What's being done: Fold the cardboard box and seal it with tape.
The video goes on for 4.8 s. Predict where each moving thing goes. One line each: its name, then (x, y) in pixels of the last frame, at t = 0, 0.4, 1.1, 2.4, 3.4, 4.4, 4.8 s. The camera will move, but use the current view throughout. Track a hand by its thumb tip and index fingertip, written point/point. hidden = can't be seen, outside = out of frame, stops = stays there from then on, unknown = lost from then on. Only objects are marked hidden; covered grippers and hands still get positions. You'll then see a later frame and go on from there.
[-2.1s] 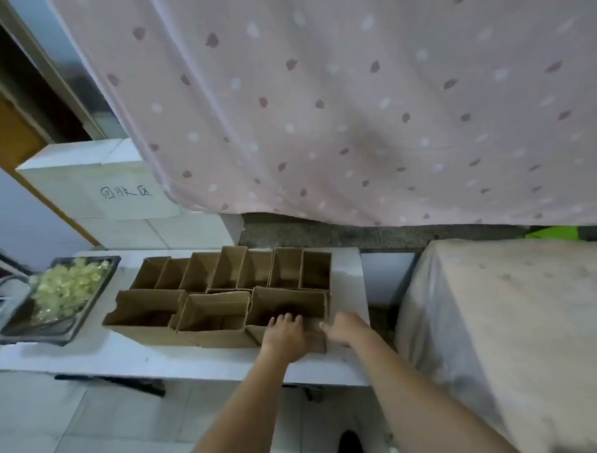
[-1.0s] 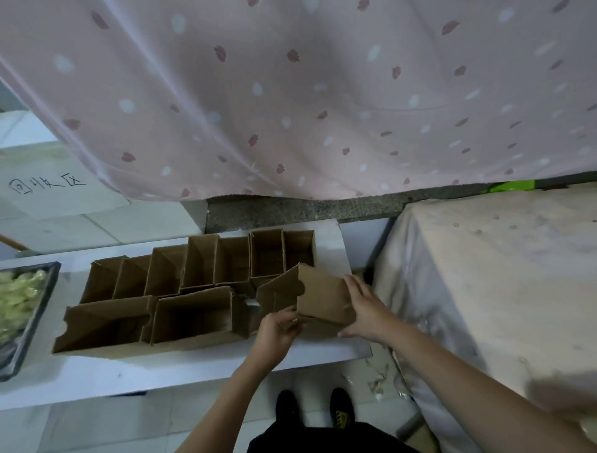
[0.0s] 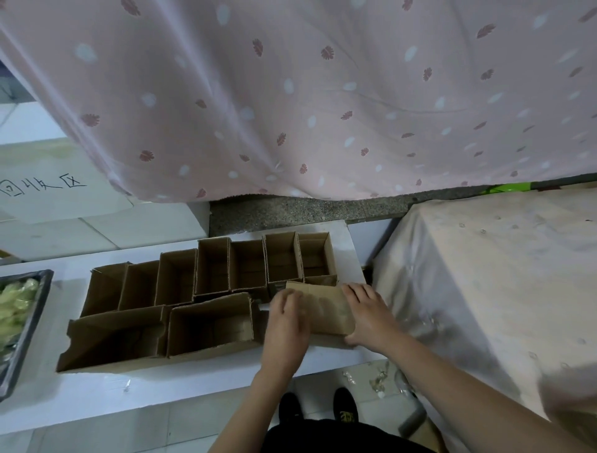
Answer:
brown cardboard box: (319, 312) (319, 313) (317, 315) (310, 319) (339, 320) (340, 315) (338, 314)
piece of clear packing tape: hidden hidden hidden (366, 315) (347, 315) (353, 319) (342, 315)
left hand: (302, 312)/(303, 292) (346, 328)/(327, 288) (343, 328)/(326, 290) (347, 343)/(345, 294) (320, 342)/(312, 297) (340, 326)/(319, 297) (341, 325)/(320, 298)
right hand: (339, 336)/(342, 281) (345, 309)/(351, 297) (337, 307)/(341, 305) (372, 296)/(361, 304) (339, 311)/(342, 314) (349, 319)/(349, 322) (337, 315)/(330, 306)

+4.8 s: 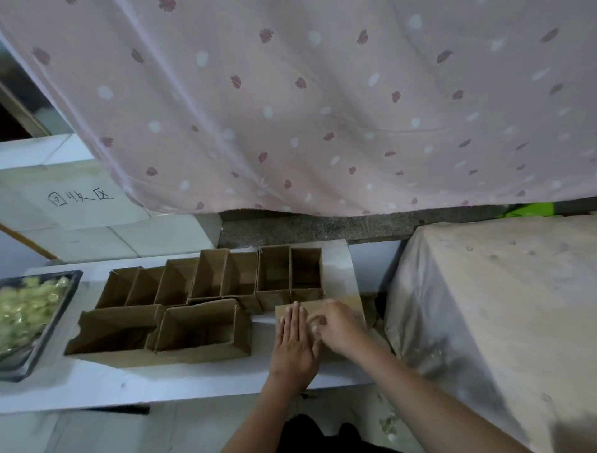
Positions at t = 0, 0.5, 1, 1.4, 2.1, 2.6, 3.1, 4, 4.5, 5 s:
brown cardboard box: (317, 324) (321, 328) (321, 329) (319, 326) (319, 326) (323, 326) (325, 325) (325, 327) (341, 323) (353, 325)
piece of clear packing tape: (317, 324) (337, 326) (335, 321) (322, 327) (346, 319) (352, 321) (372, 312) (382, 317) (367, 306) (366, 307)
left hand: (318, 335)/(300, 307) (324, 336)/(301, 307) (324, 335)/(300, 306) (323, 334)/(301, 306) (325, 332)/(318, 303) (350, 329)/(325, 300) (351, 330)/(325, 298) (357, 341)/(326, 300) (369, 334)/(342, 274) (342, 351)/(314, 297)
right hand: (312, 323)/(307, 314) (330, 324)/(330, 312) (329, 324)/(328, 324) (324, 329)/(313, 312) (345, 320)/(337, 311) (345, 320)/(350, 319) (371, 310)/(365, 305) (373, 326)/(373, 316) (353, 313)/(370, 302) (356, 309)/(356, 304)

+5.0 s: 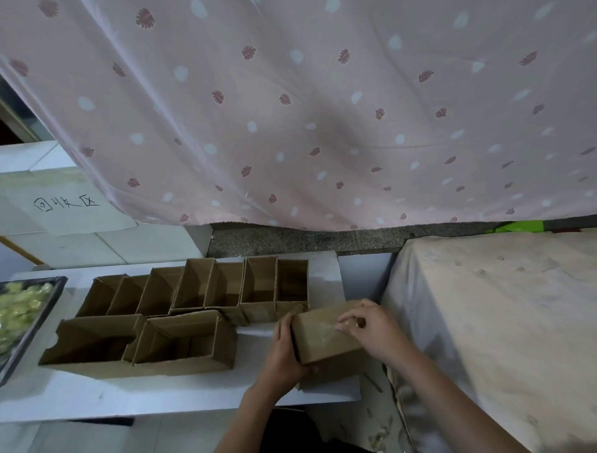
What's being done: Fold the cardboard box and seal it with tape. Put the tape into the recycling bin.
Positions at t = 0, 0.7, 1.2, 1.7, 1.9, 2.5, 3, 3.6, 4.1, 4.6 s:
piece of clear packing tape: (346, 324) (332, 333) (336, 336) (351, 324) (346, 314) (235, 289) (57, 315) outside outside hidden
left hand: (321, 369)/(295, 311) (341, 343)/(311, 309) (343, 344)/(312, 309) (343, 344)/(320, 308) (333, 331)/(315, 303) (201, 315)/(188, 305) (26, 364)/(29, 374) outside outside outside
right hand: (335, 326)/(336, 320) (321, 337)/(328, 323) (327, 342)/(327, 333) (340, 327)/(340, 311) (333, 311)/(338, 291) (230, 294)/(223, 279) (53, 320)/(58, 306) outside outside outside

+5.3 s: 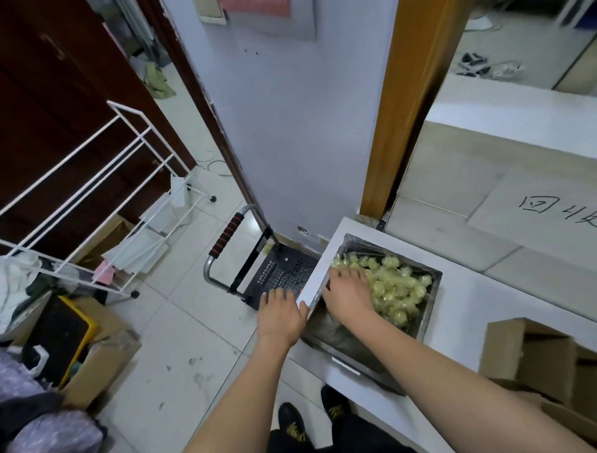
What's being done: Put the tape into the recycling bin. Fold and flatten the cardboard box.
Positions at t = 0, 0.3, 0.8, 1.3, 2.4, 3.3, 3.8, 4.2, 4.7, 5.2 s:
left hand: (299, 299)/(288, 297) (330, 300)/(321, 290) (452, 388)/(436, 361) outside outside outside outside outside outside outside
right hand: (326, 285)/(333, 271) (358, 301)/(374, 287) (495, 411)/(520, 398) outside outside outside outside outside outside outside

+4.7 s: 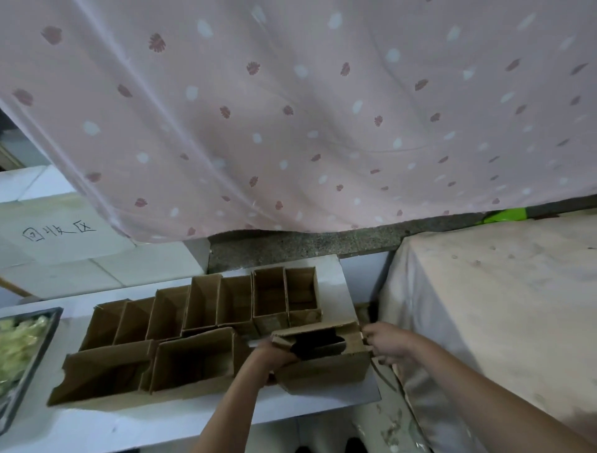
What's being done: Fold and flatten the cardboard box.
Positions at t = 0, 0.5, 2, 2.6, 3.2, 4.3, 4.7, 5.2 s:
brown cardboard box: (320, 355) (324, 352) (341, 357) (326, 374) (320, 370) (320, 371) (328, 372) (360, 341)
left hand: (299, 357)/(290, 353) (311, 368)/(290, 346) (315, 401)/(321, 362) (300, 416)/(310, 369) (308, 359)/(303, 335) (312, 360)/(301, 337) (314, 363)/(306, 338) (338, 345)/(314, 332)
right hand: (372, 344)/(355, 341) (341, 368)/(365, 328) (390, 354)/(392, 354) (357, 372)/(376, 368) (321, 354)/(325, 331) (345, 335)/(368, 326) (349, 339)/(364, 337) (367, 305)/(374, 303)

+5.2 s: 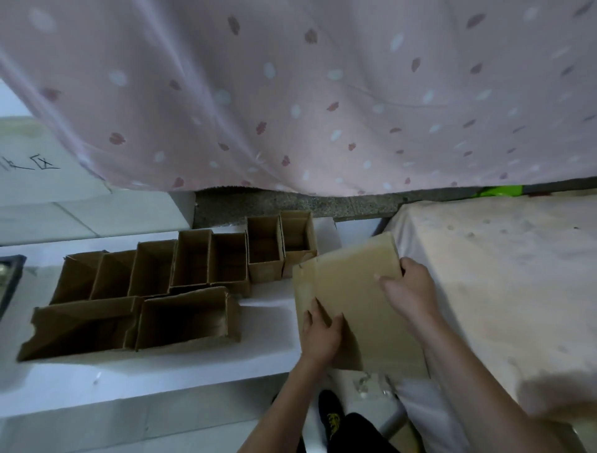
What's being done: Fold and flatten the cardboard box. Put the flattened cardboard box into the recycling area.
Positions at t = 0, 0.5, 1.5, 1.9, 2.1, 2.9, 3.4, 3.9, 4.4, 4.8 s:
brown cardboard box: (356, 306) (365, 244) (173, 405) outside outside outside outside (26, 275) (42, 273) (47, 269)
left hand: (338, 310)/(312, 296) (348, 269)/(333, 280) outside outside outside outside outside outside (4, 273)/outside (15, 275)/outside
right hand: (375, 273)/(383, 272) (407, 229)/(417, 224) (209, 370)/(210, 357) (39, 416)/(53, 393) outside outside (38, 286)/(55, 305) (62, 285)/(78, 298) (80, 279)/(96, 284) (77, 263)/(103, 270)

